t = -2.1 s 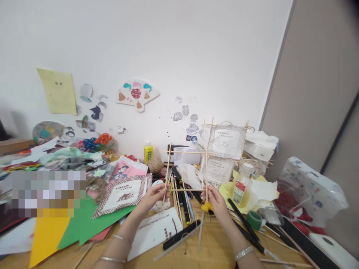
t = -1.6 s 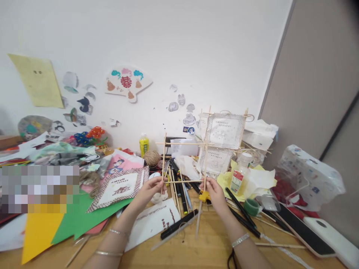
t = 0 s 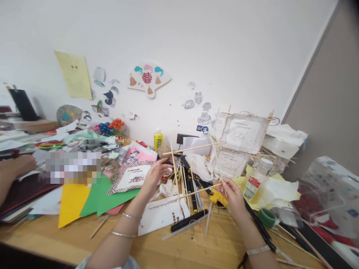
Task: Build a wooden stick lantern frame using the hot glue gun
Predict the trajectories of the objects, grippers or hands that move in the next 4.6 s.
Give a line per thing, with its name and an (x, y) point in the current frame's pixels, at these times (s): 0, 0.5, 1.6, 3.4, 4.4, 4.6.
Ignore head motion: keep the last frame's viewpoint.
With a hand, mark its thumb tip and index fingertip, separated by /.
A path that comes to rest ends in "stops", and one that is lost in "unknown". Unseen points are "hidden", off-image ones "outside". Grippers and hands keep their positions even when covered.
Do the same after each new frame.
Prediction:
square wooden stick frame: (196, 171) (192, 181) (184, 173) (194, 193) (192, 214) (196, 208)
left hand: (161, 164)/(170, 161) (163, 167)/(166, 166) (161, 163)/(158, 164) (157, 167)/(163, 179) (179, 173)/(176, 187) (184, 182)/(183, 192)
right hand: (222, 182)/(220, 185) (220, 183)/(218, 187) (217, 191)/(212, 190) (233, 177)/(236, 170) (217, 181)/(215, 178) (224, 180)/(220, 176)

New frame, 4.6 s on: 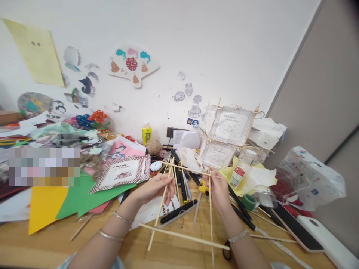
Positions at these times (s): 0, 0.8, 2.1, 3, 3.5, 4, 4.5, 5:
square wooden stick frame: (186, 200) (155, 166) (160, 169) (160, 175) (158, 177) (158, 176) (156, 176) (155, 178)
thin wooden stick: hidden (175, 181) (188, 160) (185, 170) (183, 170) (187, 171) (186, 170) (183, 169)
left hand: (173, 176)/(173, 186) (158, 172)/(157, 182) (157, 170)/(156, 170) (157, 168)/(166, 168) (155, 167)/(164, 167) stops
right hand: (212, 171)/(209, 168) (178, 184)/(174, 184) (220, 165)/(215, 167) (210, 173)/(210, 180) (210, 175)/(217, 183) (217, 162)/(211, 168) (211, 190)/(211, 185) (219, 192)/(216, 187)

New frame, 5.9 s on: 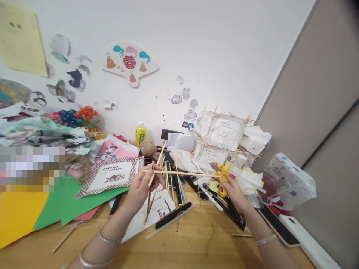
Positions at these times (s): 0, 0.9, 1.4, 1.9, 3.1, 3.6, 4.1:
square wooden stick frame: (153, 182) (154, 181) (154, 181) (154, 180) (157, 178) (163, 175) (164, 176)
thin wooden stick: (181, 173) (181, 174) (181, 173) (175, 175) (179, 186) (179, 207) (178, 203)
yellow hot glue gun: (223, 176) (268, 174) (323, 162) (196, 165) (200, 176) (202, 190) (199, 189)
left hand: (154, 169)/(161, 171) (155, 169)/(162, 172) (155, 169)/(163, 172) (155, 171)/(161, 170) (163, 180)/(162, 177) (165, 178)/(168, 180) (166, 177)/(168, 185)
right hand: (219, 179)/(216, 179) (260, 174)/(249, 168) (318, 166)/(318, 148) (191, 175)/(188, 170) (189, 185)/(185, 181) (197, 200)/(190, 197) (194, 196)/(189, 195)

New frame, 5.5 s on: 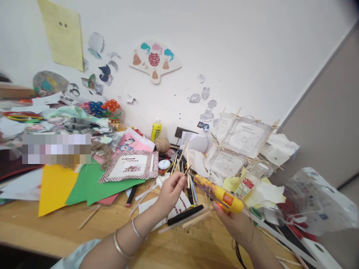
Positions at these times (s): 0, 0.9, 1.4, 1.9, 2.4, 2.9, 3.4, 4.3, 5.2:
thin wooden stick: (200, 217) (206, 191) (201, 182) (214, 188) (230, 194) (250, 203) (297, 211) (187, 181) (192, 176)
yellow hot glue gun: (221, 194) (223, 181) (211, 179) (203, 184) (195, 187) stops
left hand: (185, 177)/(184, 187) (183, 174)/(181, 185) (182, 174)/(182, 183) (182, 175)/(182, 183) (182, 174)/(182, 184) (182, 174)/(182, 184) (182, 175)/(181, 185) (182, 178)/(183, 178) (181, 177)/(182, 180)
right hand: (213, 200)/(210, 205) (216, 188)/(216, 197) (209, 182)/(208, 182) (205, 189)/(205, 184) (219, 195)/(215, 196) (256, 206)/(247, 209) (277, 213)/(271, 218) (191, 182)/(186, 184) (197, 177)/(196, 182)

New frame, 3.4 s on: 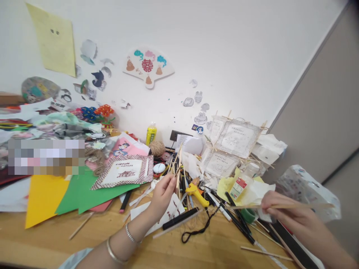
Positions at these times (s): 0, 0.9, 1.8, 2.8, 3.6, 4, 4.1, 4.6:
thin wooden stick: (282, 206) (180, 184) (185, 178) (186, 177) stops
left hand: (176, 178)/(175, 188) (176, 181)/(177, 181) (175, 179)/(176, 183) (168, 177)/(175, 182) (175, 187)/(175, 179) (178, 181)/(172, 178) (179, 182)/(168, 174) (178, 185)/(165, 167)
right hand: (265, 209)/(260, 215) (184, 184)/(179, 187) (190, 179)/(189, 184) stops

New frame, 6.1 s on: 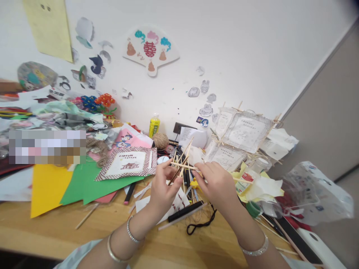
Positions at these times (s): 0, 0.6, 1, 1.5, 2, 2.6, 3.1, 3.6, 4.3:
left hand: (179, 177)/(171, 161) (180, 172)/(177, 170) (179, 171)/(177, 172) stops
right hand: (194, 171)/(195, 170) (191, 170)/(193, 176) (190, 170)/(191, 174) (190, 170)/(192, 175) stops

